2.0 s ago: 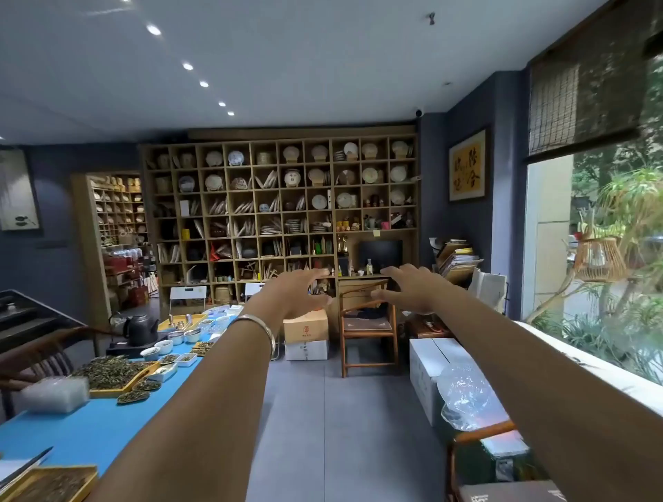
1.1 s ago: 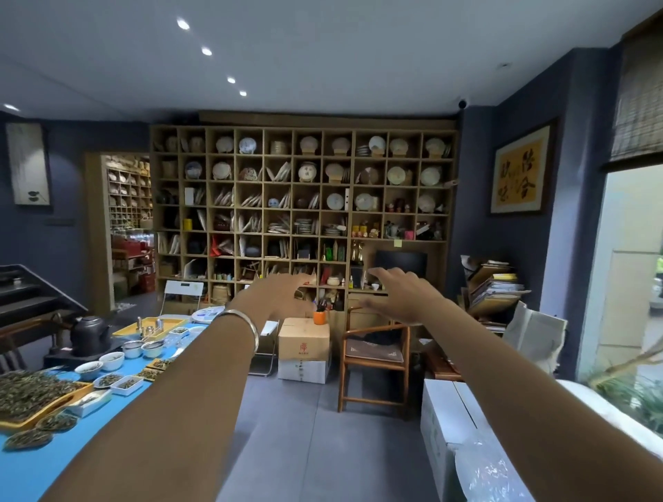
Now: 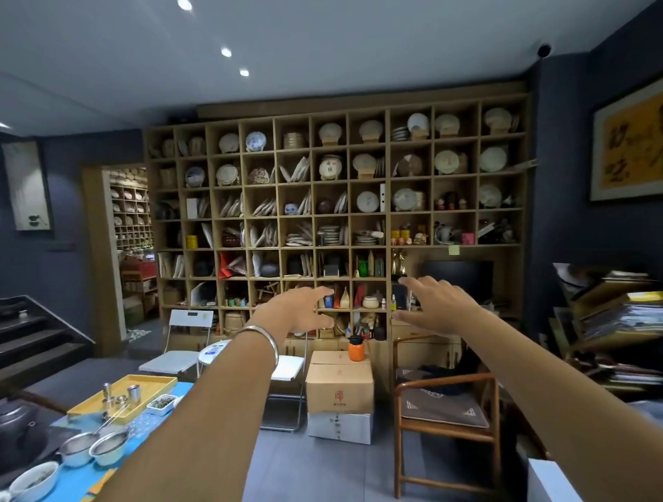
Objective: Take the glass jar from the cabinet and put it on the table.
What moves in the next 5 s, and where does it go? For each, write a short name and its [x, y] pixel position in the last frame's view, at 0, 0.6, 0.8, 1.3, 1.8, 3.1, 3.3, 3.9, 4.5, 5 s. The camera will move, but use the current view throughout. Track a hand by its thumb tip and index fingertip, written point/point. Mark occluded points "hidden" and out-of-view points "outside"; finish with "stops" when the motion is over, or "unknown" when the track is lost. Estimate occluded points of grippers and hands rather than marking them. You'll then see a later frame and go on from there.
left hand: [332, 321]/[332, 287] [333, 280]/[332, 262] [330, 274]/[329, 258] [322, 262]/[322, 251] [319, 259]/[318, 250] [317, 244]/[315, 238] [315, 244]/[313, 238] [319, 238]/[316, 235] stops
right hand: [389, 311]/[399, 276] [363, 272]/[368, 251] [357, 272]/[361, 255] [339, 262]/[344, 250] [334, 254]/[339, 245] [325, 242]/[329, 236] [323, 243]/[327, 237] stops

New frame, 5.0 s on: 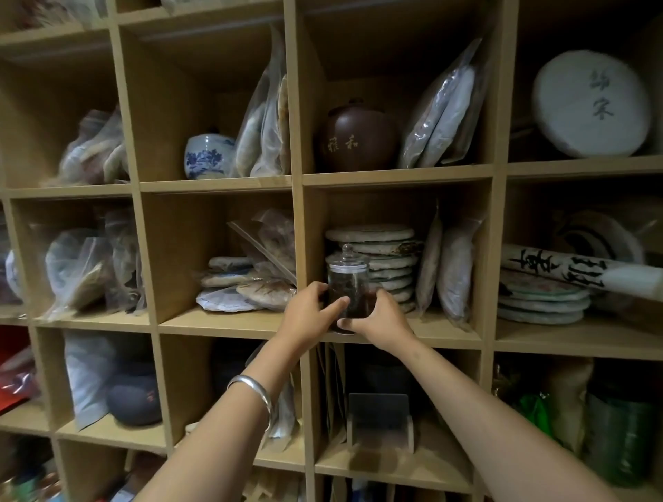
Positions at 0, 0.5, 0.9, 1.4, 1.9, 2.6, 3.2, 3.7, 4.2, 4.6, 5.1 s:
clear glass jar: [348, 295] [341, 316] [201, 339] hidden hidden hidden hidden hidden hidden hidden hidden
glass lid with knob: [348, 260] [339, 269] [190, 278] hidden hidden hidden hidden hidden hidden hidden hidden
left hand: [347, 295]/[328, 282] [346, 311]/[336, 290] [203, 336]/[194, 311] unknown
right hand: [334, 320]/[362, 293] [333, 345]/[353, 300] [181, 385]/[217, 319] unknown

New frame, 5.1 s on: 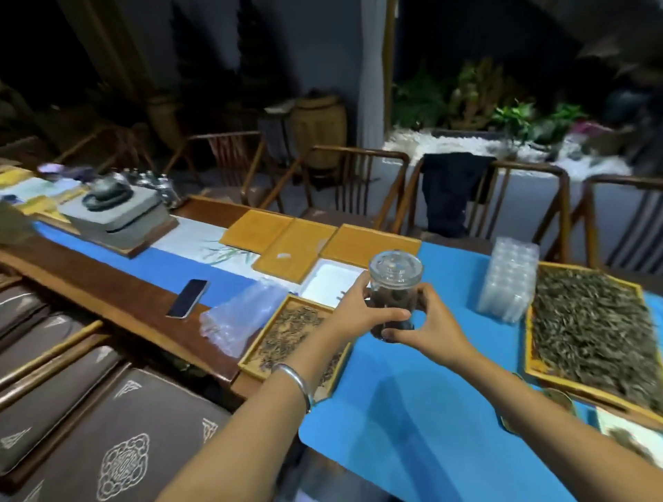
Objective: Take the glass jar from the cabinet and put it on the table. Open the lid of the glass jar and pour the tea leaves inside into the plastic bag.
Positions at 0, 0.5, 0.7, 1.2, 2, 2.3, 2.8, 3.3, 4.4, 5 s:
clear glass jar: [394, 303] [415, 358] [418, 367] [421, 376] [416, 370] [414, 367] [419, 370] [423, 369] [409, 365] [393, 321]
glass lid with knob: [396, 268] [424, 339] [425, 352] [427, 370] [420, 360] [420, 358] [437, 348] [473, 364] [452, 385] [452, 385]
left hand: [408, 318]/[392, 279] [413, 370]/[416, 337] [417, 378]/[421, 349] [417, 391]/[421, 355] [426, 378]/[428, 352] [424, 377]/[429, 353] [426, 389]/[430, 357] [426, 392]/[430, 353] [413, 389]/[414, 353] [402, 346]/[400, 303]
right hand: [383, 334]/[403, 293] [401, 376]/[424, 347] [406, 383]/[428, 356] [409, 392]/[429, 361] [396, 363]/[417, 337] [400, 356]/[417, 337] [418, 340]/[426, 331] [487, 350]/[462, 342] [462, 363]/[461, 359] [380, 339]/[396, 298]

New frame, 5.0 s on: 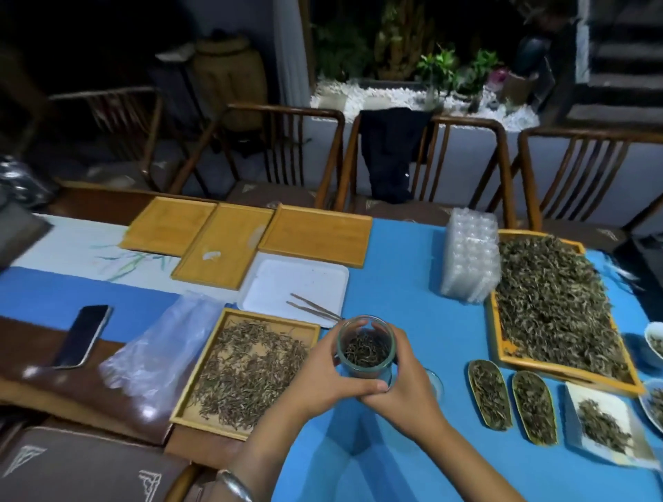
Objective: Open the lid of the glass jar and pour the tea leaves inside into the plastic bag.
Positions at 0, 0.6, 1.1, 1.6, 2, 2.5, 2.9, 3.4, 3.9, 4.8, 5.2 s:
clear glass jar: [366, 355] [260, 319] [203, 304] [198, 313] [205, 321] [298, 352] [418, 403] [481, 406] [451, 387] [431, 389] [430, 389]
clear plastic bag: [164, 354] [164, 354] [166, 345] [175, 350] [170, 352] [277, 345] [405, 342] [412, 364] [387, 351] [382, 372] [381, 373]
left hand: [382, 387]/[370, 326] [125, 354]/[119, 339] [123, 363]/[121, 343] [128, 369]/[127, 350] [130, 335]/[131, 326] [244, 288]/[241, 286] [380, 338]/[379, 318] [405, 333]/[403, 341] [374, 321]/[387, 328] [378, 334]/[388, 339] [376, 333]/[389, 339]
right hand: [353, 384]/[367, 325] [242, 344]/[264, 287] [183, 325]/[214, 278] [176, 333]/[209, 288] [184, 345]/[215, 293] [266, 384]/[307, 306] [390, 438]/[413, 352] [456, 449]/[474, 360] [426, 416]/[444, 335] [412, 415]/[421, 354] [405, 421]/[409, 349]

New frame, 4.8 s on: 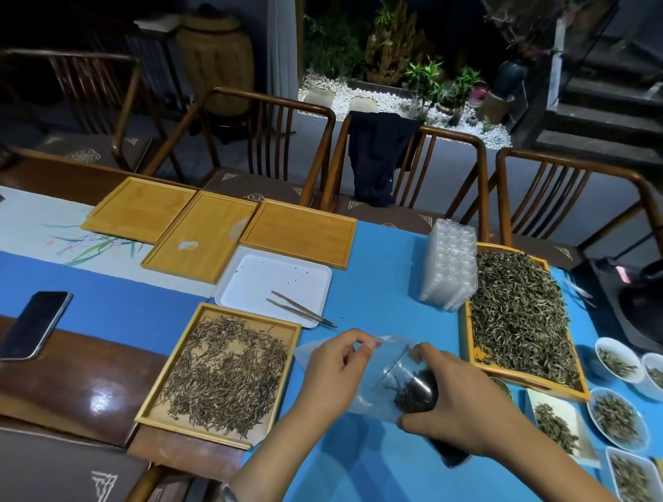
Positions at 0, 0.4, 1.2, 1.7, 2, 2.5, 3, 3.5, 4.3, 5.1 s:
clear glass jar: [420, 398] [419, 399] [409, 392] [401, 392] [400, 392] [384, 385] [397, 380] [389, 387] [380, 383] [411, 405]
clear plastic bag: [368, 378] [367, 379] [363, 384] [359, 390] [354, 391] [347, 391] [348, 389] [348, 391] [339, 390] [340, 397]
left hand: [369, 341]/[379, 347] [368, 341]/[381, 348] [365, 342]/[377, 344] [355, 340]/[370, 345] [352, 344]/[367, 351] [339, 341]/[353, 345] [329, 344]/[344, 346] [336, 341]/[352, 345] [324, 342]/[340, 345] [323, 350]/[339, 354]
right hand: [401, 424]/[411, 364] [395, 429]/[398, 357] [399, 420]/[405, 360] [399, 427]/[390, 353] [397, 426]/[386, 353] [389, 399]/[379, 349] [393, 424]/[384, 342] [406, 404]/[375, 350] [394, 410]/[366, 344] [397, 445]/[408, 361]

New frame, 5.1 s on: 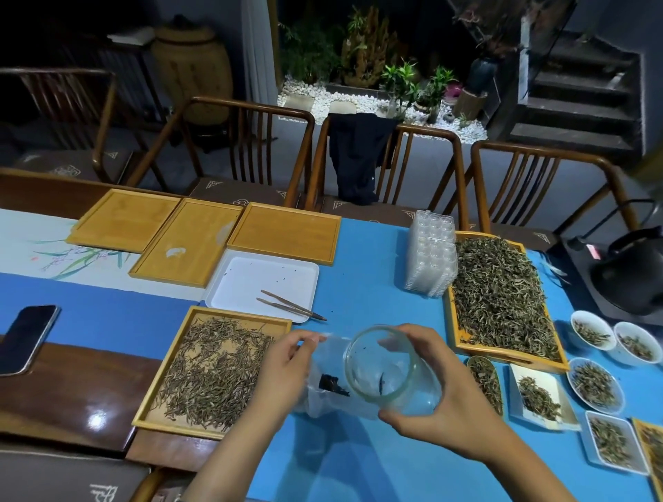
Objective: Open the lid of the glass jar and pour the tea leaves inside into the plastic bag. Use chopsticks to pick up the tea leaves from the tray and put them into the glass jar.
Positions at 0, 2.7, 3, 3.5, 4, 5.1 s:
clear glass jar: [394, 375] [337, 352] stops
clear plastic bag: [331, 381] hidden [89, 384] [113, 351] [131, 350] [131, 350]
square wooden tray of tea leaves: [212, 373] [212, 373] [212, 373] [212, 373] [212, 373] [225, 388]

